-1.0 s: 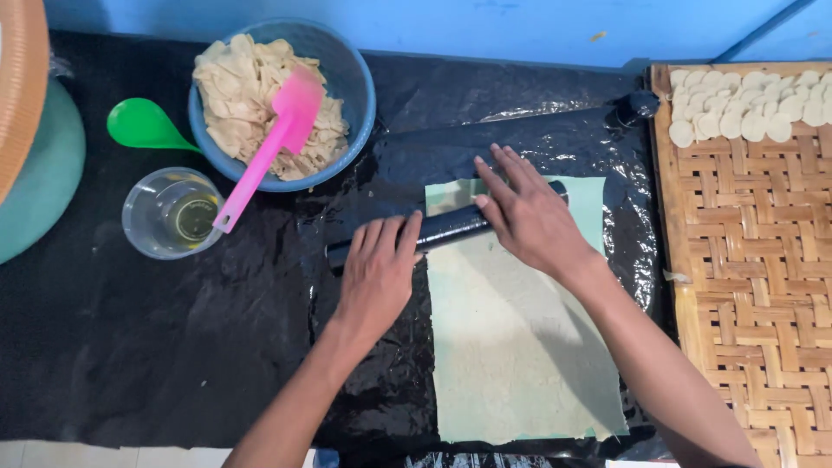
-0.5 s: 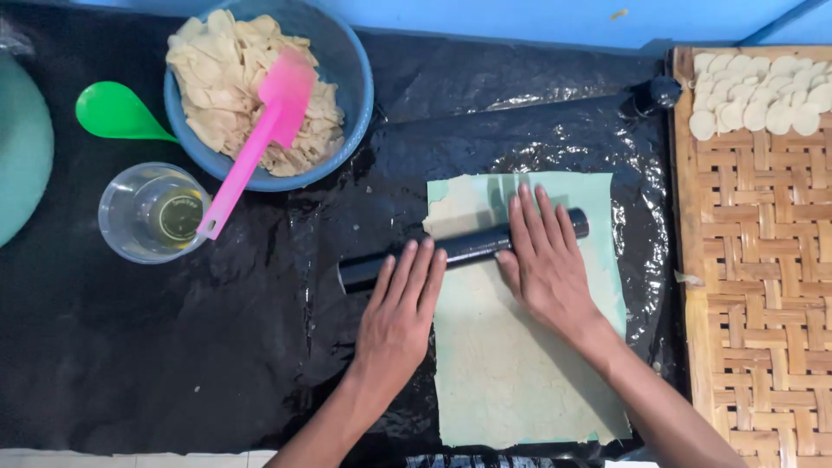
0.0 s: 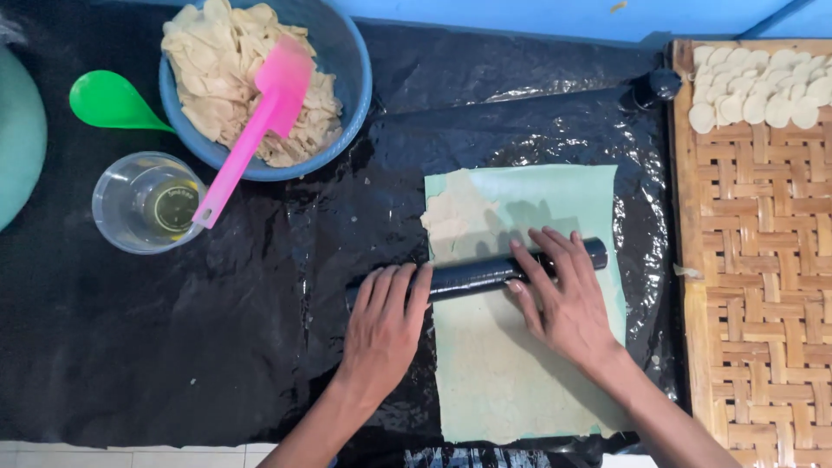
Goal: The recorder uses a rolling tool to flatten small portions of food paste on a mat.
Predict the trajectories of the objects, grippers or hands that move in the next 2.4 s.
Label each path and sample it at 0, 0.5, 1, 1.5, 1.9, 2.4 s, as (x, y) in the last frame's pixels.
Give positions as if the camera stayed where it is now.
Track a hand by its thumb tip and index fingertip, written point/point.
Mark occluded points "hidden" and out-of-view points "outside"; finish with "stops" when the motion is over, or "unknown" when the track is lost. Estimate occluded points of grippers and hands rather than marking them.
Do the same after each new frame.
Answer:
black rolling pin: (476, 276) (475, 229) (473, 205) (469, 224) (470, 236) (467, 218)
left hand: (422, 302)/(423, 263) (442, 242)/(409, 191) (427, 161)/(391, 120) (422, 256)/(413, 209) (426, 273)/(422, 234) (431, 208)/(404, 170)
right hand: (515, 287)/(515, 243) (490, 211)/(498, 161) (470, 130)/(476, 98) (470, 153)/(464, 134) (485, 241)/(494, 195) (476, 183)/(478, 142)

